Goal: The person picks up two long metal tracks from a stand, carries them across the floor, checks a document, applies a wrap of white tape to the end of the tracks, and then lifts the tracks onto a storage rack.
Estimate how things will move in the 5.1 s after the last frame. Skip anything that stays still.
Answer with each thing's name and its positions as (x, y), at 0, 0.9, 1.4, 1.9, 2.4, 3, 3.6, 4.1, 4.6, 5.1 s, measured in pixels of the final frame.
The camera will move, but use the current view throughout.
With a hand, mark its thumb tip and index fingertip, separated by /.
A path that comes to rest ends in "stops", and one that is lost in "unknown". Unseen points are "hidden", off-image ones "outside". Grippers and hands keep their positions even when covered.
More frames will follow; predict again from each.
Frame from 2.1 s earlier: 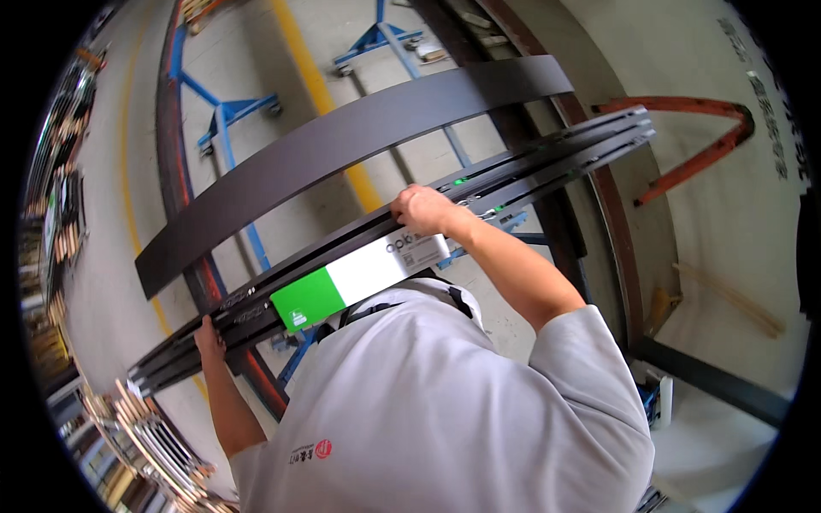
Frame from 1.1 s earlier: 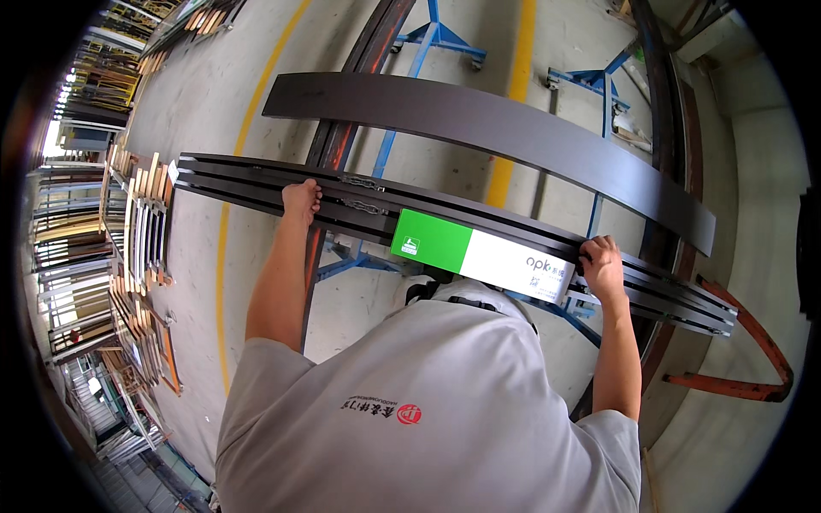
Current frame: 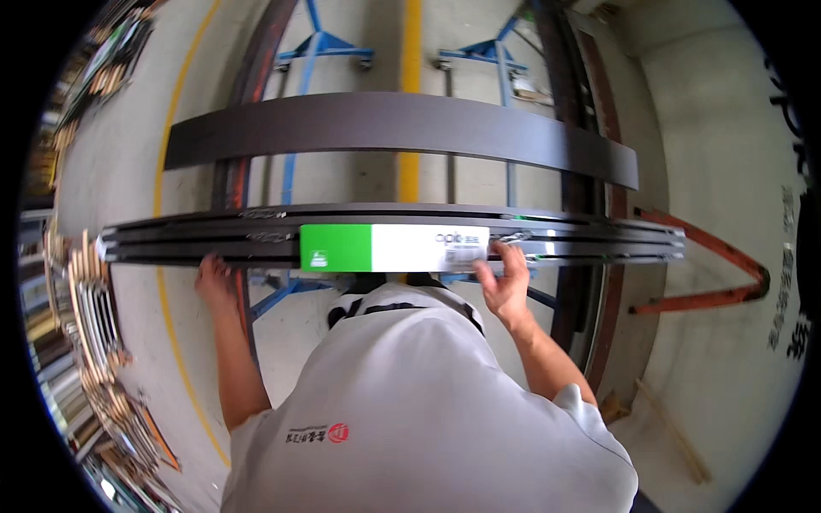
long dark grooved metal track: (398, 233) (379, 228) (399, 215) (412, 240) (411, 244) (410, 249) (401, 256) (389, 255) (399, 257) (399, 257)
green and white cardboard box: (394, 248) (388, 246) (400, 240) (399, 260) (404, 259) (411, 261) (399, 268) (388, 273) (396, 277) (413, 264)
left hand: (210, 257)/(214, 253) (239, 253)/(243, 240) (245, 228)/(245, 213) (237, 273)/(242, 258) (236, 274)/(242, 262) (242, 277)/(253, 278) (251, 272)/(263, 276) (255, 279)/(266, 284) (317, 280)/(310, 283) (363, 291)/(357, 266)
right hand: (471, 267)/(498, 244) (563, 248)/(549, 234) (553, 271)/(547, 255) (549, 251)/(538, 239) (549, 251)/(535, 240) (549, 251)/(523, 255) (549, 268)/(530, 275) (548, 267)/(535, 282) (472, 290)/(467, 252) (475, 298)/(485, 268)

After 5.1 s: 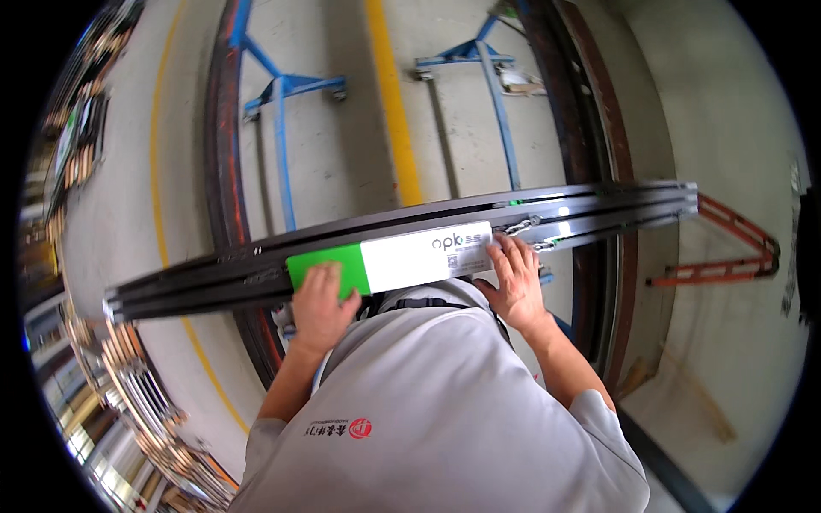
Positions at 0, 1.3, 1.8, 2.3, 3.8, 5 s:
green and white cardboard box: (390, 262) hidden hidden hidden (407, 257) (407, 257)
white roll of wrapping film: hidden hidden hidden (569, 499) (511, 473) (453, 372)
left hand: (351, 292)/(339, 265) (472, 357)/(483, 349) (529, 437)/(532, 436) (557, 467)/(559, 467) (511, 482)/(514, 471) (450, 334)/(475, 352)
right hand: (485, 283)/(492, 247) (442, 442)/(441, 439) (440, 428)/(434, 425) (524, 480)/(524, 480) (521, 484)/(522, 481) (445, 401)/(480, 366)

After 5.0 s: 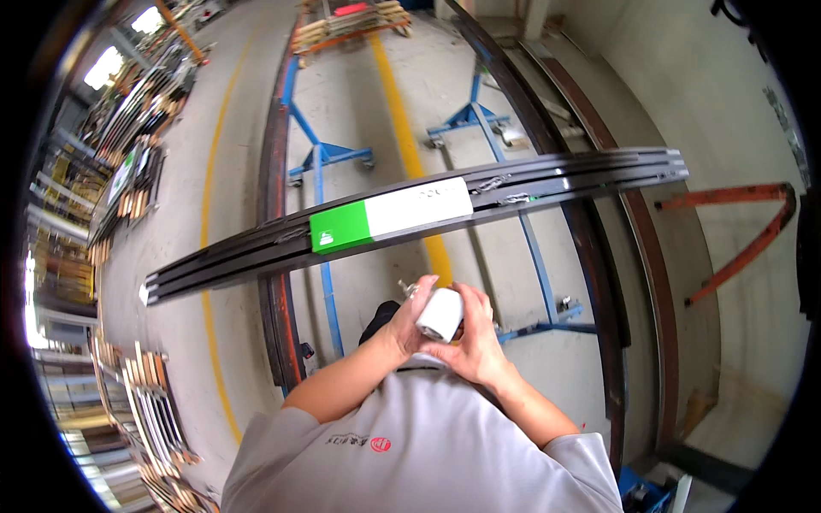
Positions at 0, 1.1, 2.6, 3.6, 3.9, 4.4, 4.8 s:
white roll of wrapping film: (440, 314) (489, 236) (453, 188) (463, 226) (466, 239) (444, 205) (427, 180)
left hand: (437, 275)/(465, 293) (458, 128)/(455, 133) (455, 203)/(454, 187) (458, 207)/(470, 201) (449, 191)/(454, 195) (431, 202)/(431, 216) (424, 186)/(431, 192)
right hand: (429, 341)/(463, 285) (466, 250)/(506, 234) (455, 163)/(461, 156) (455, 173)/(479, 159) (448, 218)/(489, 190) (408, 250)/(425, 237) (429, 254)/(447, 247)

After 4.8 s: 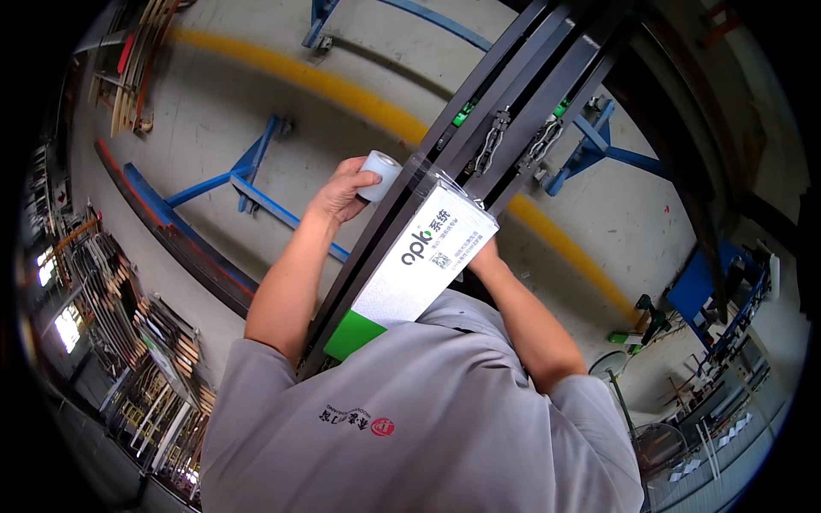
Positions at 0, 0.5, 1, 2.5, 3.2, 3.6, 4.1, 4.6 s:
white roll of wrapping film: (378, 176) (376, 228) hidden hidden (323, 257) (341, 337) (326, 308) (316, 286)
left hand: (381, 180)/(393, 167) (400, 234)/(402, 205) (397, 198)/(418, 206) (360, 224)/(376, 231) (329, 263)/(337, 247) (353, 339)/(352, 322) (339, 256)/(349, 261) (314, 302)/(330, 276)
right hand: (451, 223)/(464, 198) (375, 272)/(399, 206) (419, 260)/(426, 228) (381, 274)/(379, 249) (417, 339)/(420, 324) (348, 350)/(342, 326) (388, 292)/(381, 271) (401, 299)/(398, 283)

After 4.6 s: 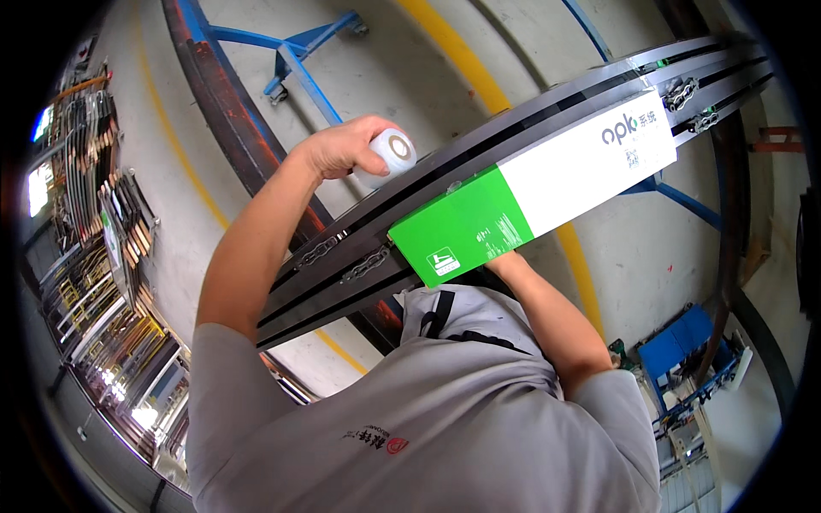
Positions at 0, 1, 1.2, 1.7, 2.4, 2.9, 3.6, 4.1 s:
white roll of wrapping film: (389, 155) (470, 288) (508, 272) (496, 328) (479, 338) (445, 312) (421, 209) (411, 166)
left hand: (381, 172)/(410, 152) (420, 266)/(413, 238) (419, 293)/(422, 267) (485, 333)/(493, 292) (452, 322)/(452, 315) (333, 211)/(336, 206) (395, 163)/(403, 161) (401, 176)/(420, 168)
right hand: (455, 230)/(457, 210) (474, 282)/(458, 268) (504, 264)/(495, 259) (519, 340)/(481, 292) (460, 391)/(491, 287) (441, 337)/(486, 300) (467, 261)/(476, 225) (426, 159)/(411, 160)

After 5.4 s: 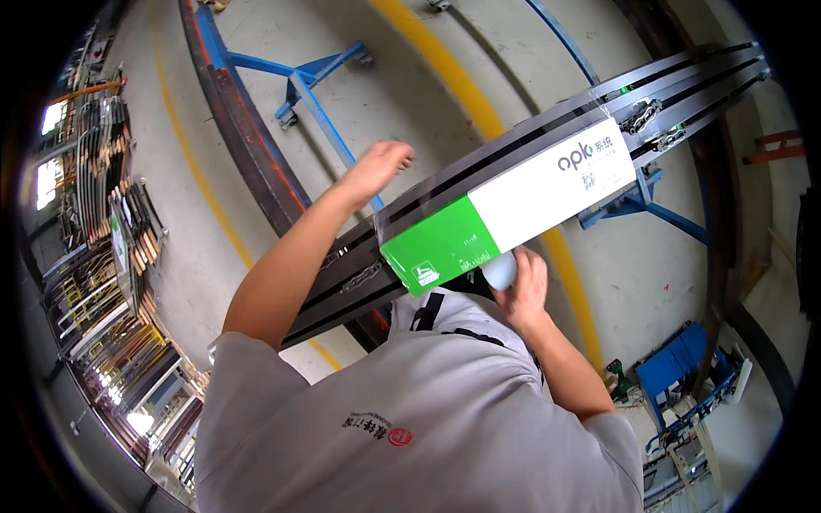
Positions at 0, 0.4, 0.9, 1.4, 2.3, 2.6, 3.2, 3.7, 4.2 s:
white roll of wrapping film: (500, 269) (441, 167) (418, 157) hidden hidden (495, 114) (529, 130) (545, 212) hidden
left hand: (410, 150)/(417, 160) (442, 159)/(455, 163) (417, 150)/(434, 137) (414, 170)/(422, 158) (507, 125)/(507, 144) (504, 121)/(508, 130) (540, 143)/(537, 132) (503, 89)/(504, 110) (517, 103)/(518, 116)
right hand: (496, 281)/(514, 246) (435, 226)/(436, 206) (508, 267)/(519, 257) (396, 204)/(432, 137) (483, 203)/(501, 178) (467, 177)/(478, 158) (503, 166)/(571, 126) (530, 227)/(565, 203) (523, 181)/(543, 172)

